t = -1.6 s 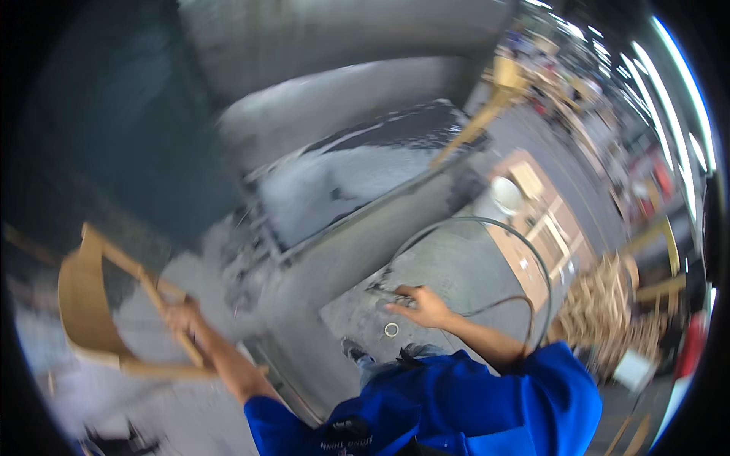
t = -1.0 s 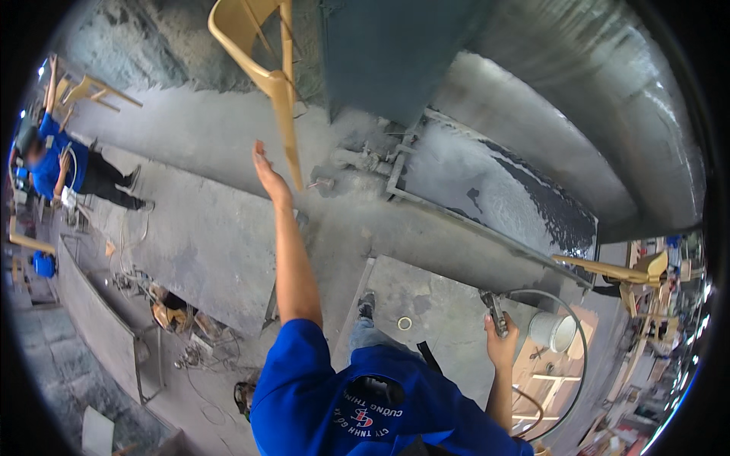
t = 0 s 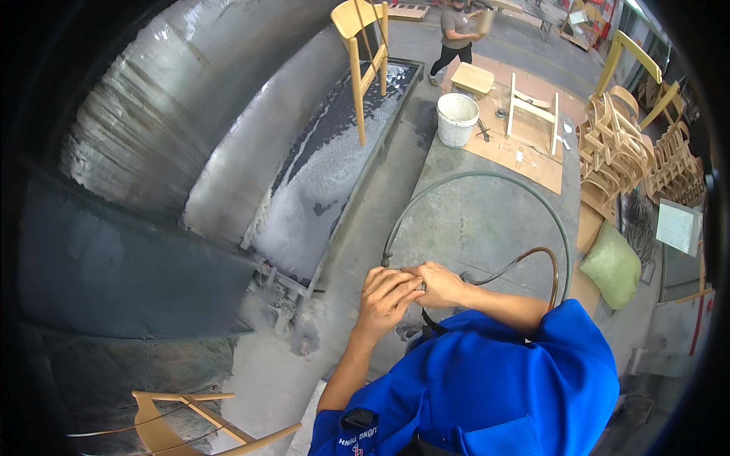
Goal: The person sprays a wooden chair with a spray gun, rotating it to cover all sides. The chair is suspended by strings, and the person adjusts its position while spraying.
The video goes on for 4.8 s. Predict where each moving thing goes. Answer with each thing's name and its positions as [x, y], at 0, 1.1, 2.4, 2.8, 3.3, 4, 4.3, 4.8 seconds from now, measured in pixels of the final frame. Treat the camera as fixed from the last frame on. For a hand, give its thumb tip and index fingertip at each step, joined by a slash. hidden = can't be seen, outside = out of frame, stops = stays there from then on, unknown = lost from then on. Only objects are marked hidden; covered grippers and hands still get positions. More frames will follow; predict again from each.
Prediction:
metal spray gun with hoses: [408, 283] [458, 61] [447, 21] [444, 17] [457, 24] [475, 42] [468, 49] [472, 50]
wooden chair back frame: [365, 51] [365, 51] [365, 51] [365, 51] [365, 51] [339, 66] stops
left hand: [422, 293]/[419, 282] [501, 76]/[501, 67] [484, 30]/[481, 28] [480, 27]/[476, 24] [408, 59]/[402, 57] [318, 78]/[304, 87] [315, 80]/[305, 86] [316, 78]/[310, 85]
right hand: [412, 296]/[404, 280] [479, 82]/[472, 71] [465, 36]/[454, 30] [460, 30]/[449, 23] [469, 32]/[448, 23] [479, 44]/[465, 42] [472, 51]/[461, 51] [475, 49]/[462, 54]

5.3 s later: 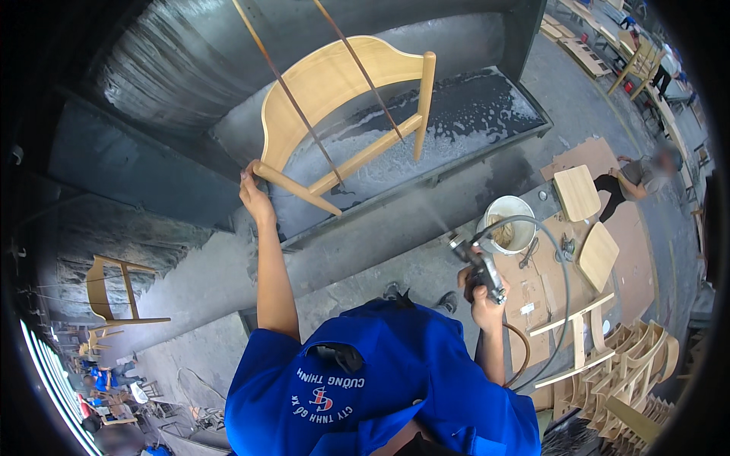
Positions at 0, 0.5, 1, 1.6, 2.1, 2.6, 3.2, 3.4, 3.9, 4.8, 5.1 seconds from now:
metal spray gun with hoses: [480, 268] [472, 291] [407, 325] [428, 334] [443, 327] [421, 329] [454, 323] [478, 335] [498, 385] [481, 395] [428, 438]
wooden chair back frame: [348, 116] [328, 135] [324, 143] [317, 177] [318, 221] [331, 245] [293, 215] [292, 201] [324, 202] [301, 232] [296, 217]
left hand: [241, 173]/[257, 163] [284, 186]/[297, 180] [358, 204]/[359, 199] [375, 204]/[373, 205] [361, 229]/[360, 234] [368, 246]/[366, 250] [343, 232]/[346, 230] [339, 221]/[341, 214] [336, 214]/[332, 220] [339, 254]/[329, 242] [345, 247]/[332, 233]
right hand: [479, 287]/[472, 251] [466, 312]/[465, 277] [385, 346]/[415, 311] [409, 354]/[438, 322] [435, 339]/[442, 318] [415, 343]/[421, 321] [466, 347]/[448, 310] [490, 361]/[473, 325] [504, 416]/[496, 371] [483, 426]/[483, 375] outside/[430, 420]

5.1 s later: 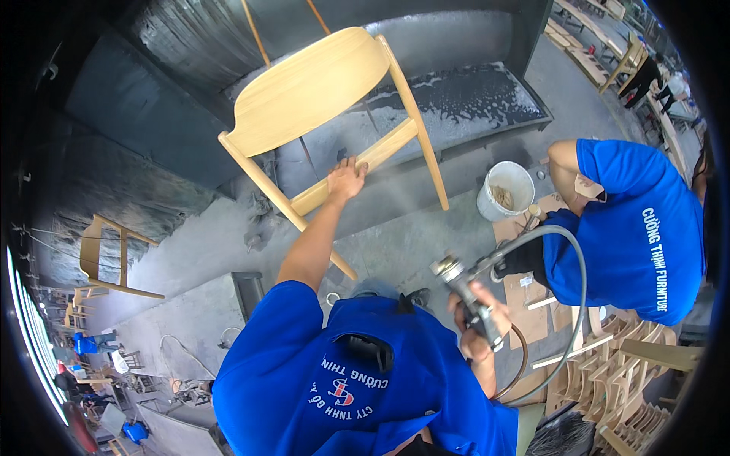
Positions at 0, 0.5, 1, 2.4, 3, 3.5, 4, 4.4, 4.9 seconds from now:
metal spray gun with hoses: [471, 302] [433, 288] [432, 318] [460, 372] [422, 391] [466, 360] [457, 379] [434, 377] [349, 355]
wooden chair back frame: [327, 123] [325, 124] [314, 127] [308, 164] [303, 190] [301, 183] [301, 166] [294, 162] [281, 151]
left hand: [365, 165]/[352, 156] [352, 164]/[342, 154] [328, 171]/[324, 162] [357, 234]/[346, 206] [378, 264]/[366, 225] [361, 235]/[359, 223] [332, 202]/[340, 200] [333, 206]/[322, 190] [315, 198]/[299, 176]
right hand: [481, 362]/[470, 281] [421, 350]/[443, 266] [413, 372]/[450, 296] [460, 404]/[460, 351] [431, 423]/[421, 375] [471, 392]/[461, 341] [455, 405]/[450, 365] [425, 396]/[435, 362] [353, 399]/[353, 335]

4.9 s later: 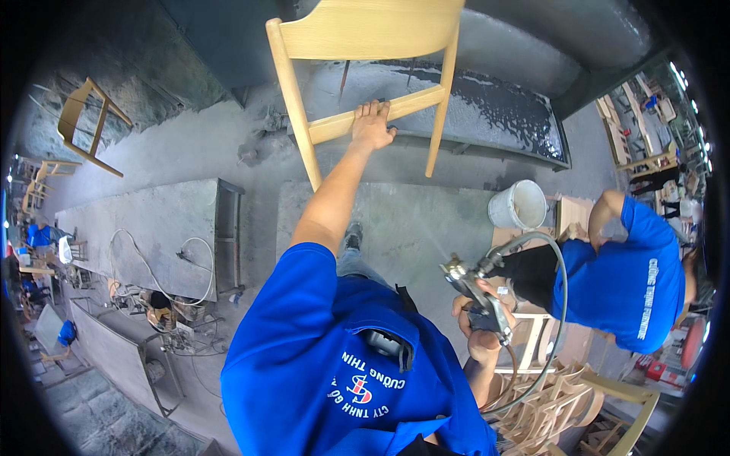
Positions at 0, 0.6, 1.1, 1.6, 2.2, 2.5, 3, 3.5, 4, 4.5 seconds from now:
metal spray gun with hoses: [479, 299] [475, 192] [497, 203] [506, 219] [521, 218] [507, 205] [494, 197] [472, 202] [477, 229] [474, 280]
wooden chair back frame: [371, 68] [366, 54] [362, 46] [366, 47] [362, 50] [354, 50] [353, 62] [366, 26] [362, 46] [331, 96]
left hand: [394, 129]/[385, 101] [375, 99]/[375, 73] [354, 94]/[359, 69] [363, 93]/[362, 68] [361, 95]/[360, 67] [369, 100]/[360, 70] [314, 129]/[319, 130] [332, 57]/[343, 68] [363, 85]/[367, 89] [352, 144]/[364, 161]
right hand: [491, 346]/[473, 278] [496, 242]/[475, 178] [507, 232]/[497, 194] [523, 257]/[501, 211] [531, 241]/[525, 214] [513, 223]/[509, 198] [505, 208]/[496, 195] [476, 212]/[477, 209] [476, 242]/[479, 229] [479, 295]/[472, 272]

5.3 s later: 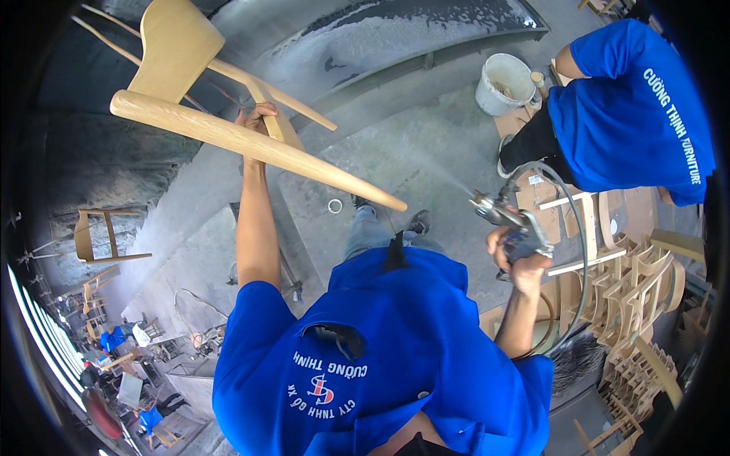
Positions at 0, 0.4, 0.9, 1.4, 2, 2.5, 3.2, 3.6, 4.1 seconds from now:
metal spray gun with hoses: [513, 226] [534, 218] [526, 212] [523, 229] [538, 237] [531, 187] [503, 199] [450, 202] [424, 192]
wooden chair back frame: [211, 91] [201, 106] [193, 118] [199, 114] [196, 105] [232, 78] [236, 93] [243, 75] [247, 76]
left hand: [241, 114]/[270, 119] [232, 117]/[258, 124] [230, 117]/[259, 124] [229, 116]/[257, 120] [231, 113]/[255, 114] [249, 102]/[255, 107] [263, 102]/[258, 103] [285, 81]/[275, 73] [287, 83]/[274, 76]
right hand: [552, 262]/[499, 207] [588, 243]/[517, 194] [585, 221]/[508, 194] [549, 224]/[526, 254] [592, 260]/[526, 213] [565, 225]/[521, 194] [508, 215]/[496, 203] [468, 218]/[453, 216] [440, 199]/[427, 201]

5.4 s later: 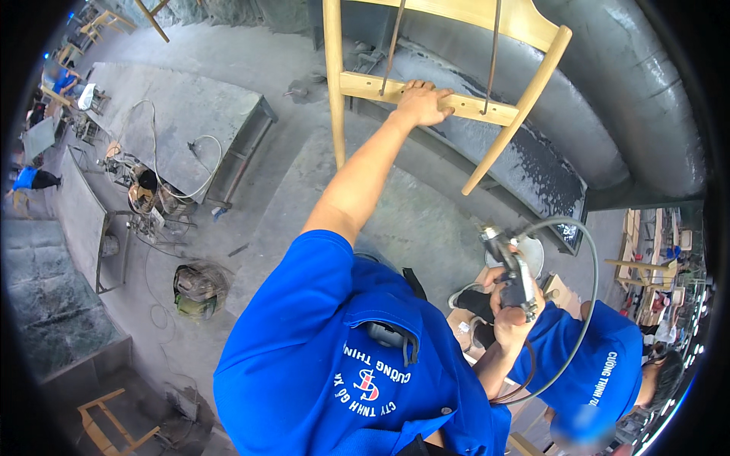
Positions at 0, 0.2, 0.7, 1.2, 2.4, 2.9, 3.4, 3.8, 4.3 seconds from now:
metal spray gun with hoses: [511, 269] [493, 289] [434, 297] [457, 302] [468, 332] [516, 287] [504, 258] [502, 271] [521, 141]
wooden chair back frame: [439, 63] [430, 70] [388, 50] [412, 52] [445, 79] [449, 61] [429, 49] [401, 37] [356, 7]
left hand: [452, 112]/[451, 91] [450, 102]/[447, 89] [475, 92]/[464, 78] [495, 95]/[485, 81] [442, 83]/[440, 96] [446, 86]/[435, 95] [435, 78]/[429, 84] [417, 66]/[407, 73] [366, 44]/[358, 32]
right hand: [520, 317]/[508, 252] [496, 326]/[492, 273] [429, 329]/[431, 280] [468, 325]/[445, 295] [471, 340]/[456, 339] [518, 351]/[510, 265] [518, 313]/[502, 234] [521, 328]/[496, 245] [560, 198]/[517, 132]

